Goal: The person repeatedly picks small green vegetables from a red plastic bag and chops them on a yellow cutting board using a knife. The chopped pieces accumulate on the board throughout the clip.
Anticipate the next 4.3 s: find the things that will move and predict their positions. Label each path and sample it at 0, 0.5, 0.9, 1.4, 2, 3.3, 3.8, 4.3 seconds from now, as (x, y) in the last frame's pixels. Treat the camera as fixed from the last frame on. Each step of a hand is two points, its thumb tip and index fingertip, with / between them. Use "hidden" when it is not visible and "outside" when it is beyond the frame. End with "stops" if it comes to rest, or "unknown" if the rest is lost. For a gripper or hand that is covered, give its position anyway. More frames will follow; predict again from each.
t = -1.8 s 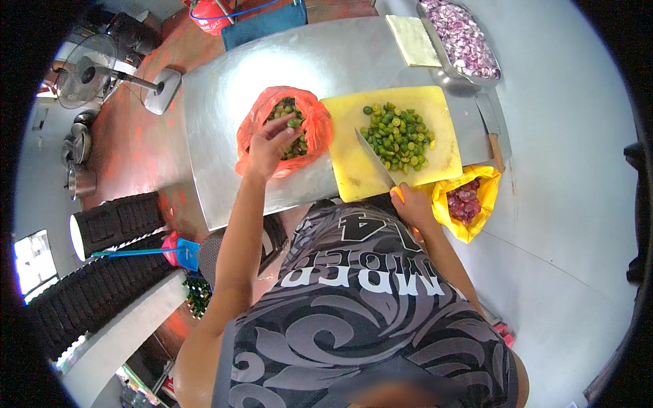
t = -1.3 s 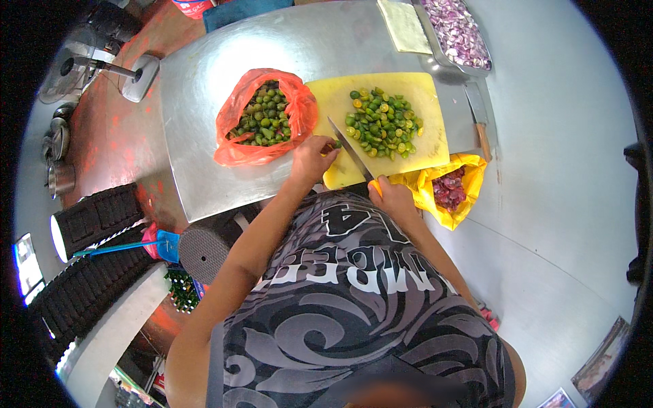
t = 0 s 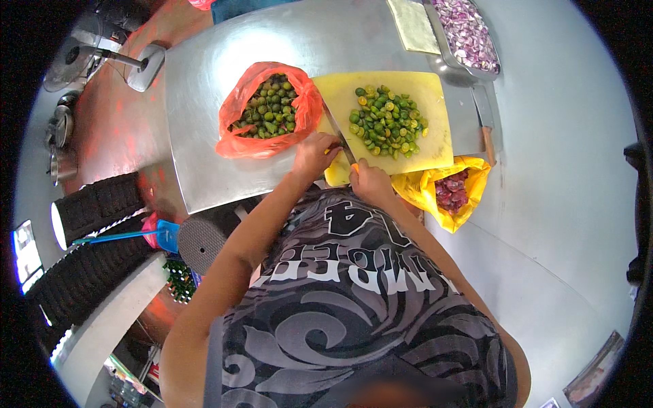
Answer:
knife with orange handle: (342, 141) (349, 164) (367, 147) (364, 149) (369, 152) (344, 125) (345, 132) (373, 166)
small green calamansi: hidden hidden hidden hidden (279, 99) (341, 140) (342, 142) (346, 135)
left hand: (339, 146)/(337, 139) (277, 116)/(272, 107) (215, 84)/(214, 77) (247, 93)/(248, 86) (274, 106)/(278, 90) (343, 146)/(340, 138) (344, 146)/(341, 139) (336, 138)/(335, 129)
right hand: (355, 172)/(365, 170) (365, 189)/(373, 187) (378, 171)/(388, 170) (372, 174)/(383, 175) (380, 178)/(389, 178) (353, 147)/(363, 147) (358, 161)/(367, 160) (378, 193)/(389, 191)

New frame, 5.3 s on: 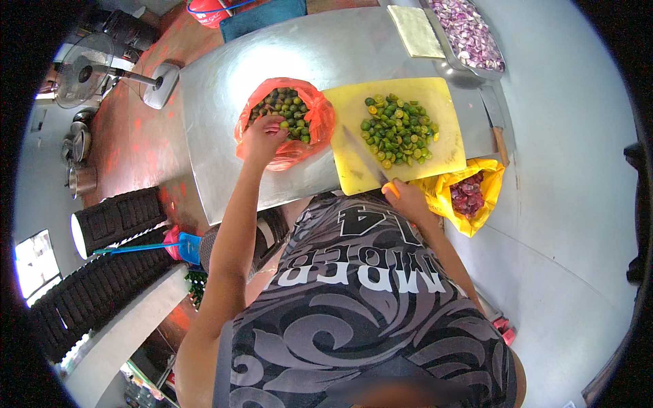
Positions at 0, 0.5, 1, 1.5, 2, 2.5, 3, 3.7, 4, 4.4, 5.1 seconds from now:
knife with orange handle: (371, 166) (377, 167) (378, 167) (357, 140) (390, 169) (381, 163) (382, 161) (379, 166) (378, 166) (375, 166) (356, 142)
small green calamansi: (284, 125) (344, 143) (354, 153) (354, 152) (361, 146) hidden hidden hidden hidden hidden hidden
small green calamansi: hidden hidden hidden hidden hidden hidden (278, 116) (337, 142) (352, 145) (352, 156) (353, 155)
left hand: (284, 128)/(281, 118) (340, 146)/(344, 138) (358, 156)/(354, 149) (358, 157)/(355, 150) (331, 140)/(330, 133) (283, 119)/(289, 105) (270, 118)/(279, 111) (329, 143)/(341, 134) (348, 147)/(350, 139) (355, 157)/(353, 149) (356, 158)/(354, 151)
right hand: (384, 189)/(393, 187) (389, 191)/(397, 191) (389, 192)/(399, 190) (366, 167)/(375, 164) (397, 201)/(407, 199) (393, 187)/(403, 186) (394, 185)/(405, 185) (390, 191)/(400, 189) (389, 191)/(399, 190) (386, 191)/(398, 189) (367, 168)/(377, 166)

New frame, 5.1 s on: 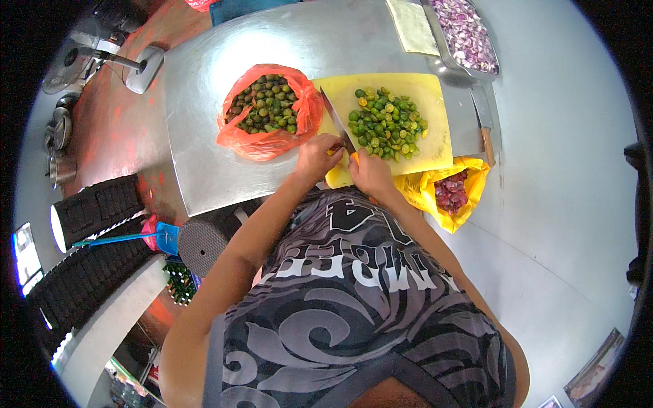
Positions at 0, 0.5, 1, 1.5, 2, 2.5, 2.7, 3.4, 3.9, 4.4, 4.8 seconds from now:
knife with orange handle: (342, 134) (359, 173) (373, 148) (372, 157) (367, 167) (361, 162) (349, 139) (354, 176) (373, 153) (360, 158) (361, 160)
small green calamansi: hidden hidden (279, 83) (340, 138) (346, 146) (344, 148) (346, 147) (341, 144) hidden hidden hidden
left hand: (341, 150)/(339, 143) (283, 94)/(282, 86) (278, 88)/(279, 73) (331, 141)/(337, 132) (346, 153)/(342, 144) (346, 153)/(344, 143) (346, 154)/(346, 144) (282, 112)/(283, 104) (282, 106)/(284, 101) (267, 95)/(269, 89) (266, 110)/(266, 96)
right hand: (351, 161)/(362, 159) (371, 197)/(381, 195) (385, 170)/(393, 170) (382, 181)/(391, 182) (375, 193)/(386, 191) (370, 187)/(380, 186) (358, 162)/(368, 163) (367, 199)/(379, 197) (381, 177)/(390, 178) (368, 182)/(377, 183) (370, 183)/(380, 184)

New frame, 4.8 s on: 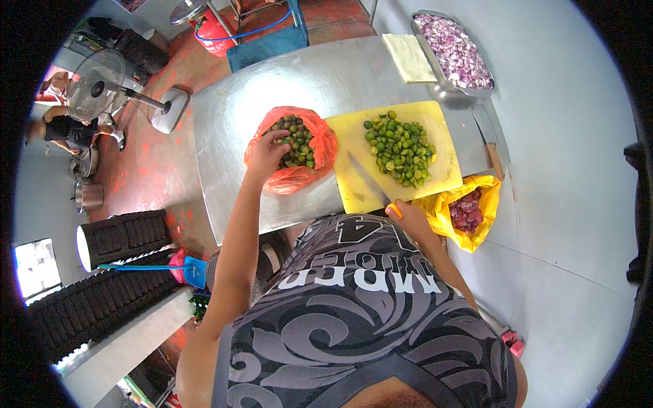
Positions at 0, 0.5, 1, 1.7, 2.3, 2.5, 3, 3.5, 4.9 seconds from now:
knife with orange handle: (377, 190) (390, 182) (380, 188) (366, 166) (395, 189) (373, 198) (388, 181) (392, 178) (361, 161)
small green calamansi: hidden (292, 148) (359, 171) (360, 173) (358, 170) (358, 170) hidden hidden hidden
small green calamansi: hidden hidden hidden hidden hidden hidden hidden (309, 152) (365, 175)
left hand: (287, 148)/(287, 135) (295, 153)/(291, 141) (359, 178)/(362, 166) (363, 180)/(362, 173) (350, 172)/(349, 165) (303, 156)/(303, 149) (308, 163)/(311, 149) (303, 158)/(311, 143) (364, 179)/(363, 172)
right hand: (387, 210)/(397, 210) (396, 203)/(406, 206) (388, 211)/(397, 212) (374, 187)/(384, 189) (403, 218)/(412, 214) (389, 221)/(397, 214) (399, 203)/(408, 201) (404, 200)/(413, 199) (373, 185)/(382, 185)

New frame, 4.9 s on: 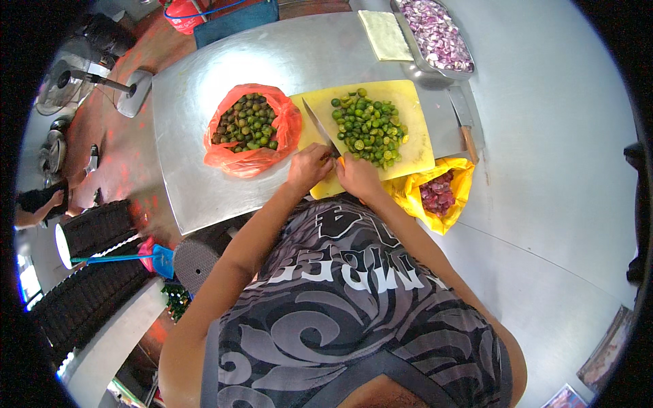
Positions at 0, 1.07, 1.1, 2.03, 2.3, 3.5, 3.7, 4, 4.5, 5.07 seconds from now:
knife with orange handle: (328, 141) (352, 166) (351, 166) (336, 170) (353, 159) (347, 166) (335, 149) (336, 157) (340, 179) (337, 174)
small green calamansi: hidden hidden hidden (242, 126) (242, 129) (329, 156) (328, 156) (328, 156) (327, 149) (327, 149)
left hand: (331, 159)/(329, 152) (248, 114)/(248, 109) (245, 113)/(246, 108) (245, 129)/(242, 105) (245, 131)/(246, 113) (333, 160)/(328, 155) (332, 160)/(327, 155) (331, 161)/(328, 155) (271, 134)/(270, 128) (274, 134)/(268, 125)
right hand: (340, 165)/(349, 166) (364, 189)/(374, 188) (363, 188)/(373, 187) (352, 191)/(363, 189) (362, 183)/(372, 183) (358, 189)/(367, 188) (346, 173)/(354, 173) (345, 182)/(355, 180) (358, 201)/(368, 197) (352, 196)/(362, 194)

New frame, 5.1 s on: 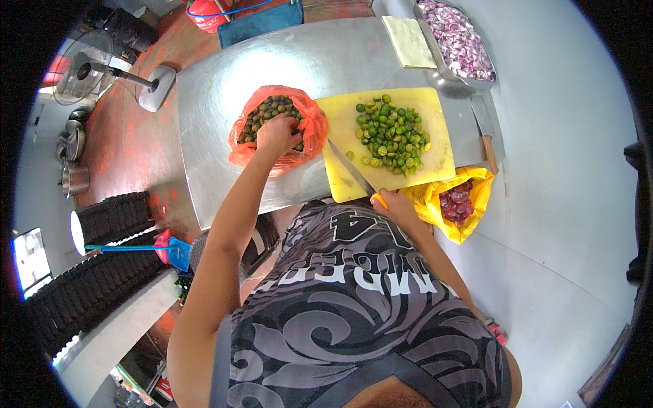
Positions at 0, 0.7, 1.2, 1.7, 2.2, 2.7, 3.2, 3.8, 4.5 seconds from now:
knife with orange handle: (359, 178) (370, 170) (369, 164) (366, 167) (369, 169) (364, 169) (348, 149) (353, 175) (424, 121)
small green calamansi: hidden (322, 146) (251, 124) hidden hidden hidden hidden hidden hidden
small green calamansi: hidden hidden hidden (269, 133) (337, 146) (344, 154) (344, 155) hidden hidden
left hand: (298, 136)/(292, 127) (315, 149)/(317, 139) (249, 127)/(254, 122) (273, 137)/(270, 119) (334, 150)/(333, 139) (346, 157)/(342, 150) (346, 158)/(344, 151) (300, 169)/(306, 163) (286, 273)/(287, 273)
right hand: (373, 202)/(383, 200) (381, 196)/(390, 196) (379, 189)/(389, 190) (377, 192)/(388, 192) (378, 193)/(388, 193) (376, 194)/(386, 192) (358, 175)/(368, 175) (375, 195)/(384, 193) (436, 148)/(445, 145)

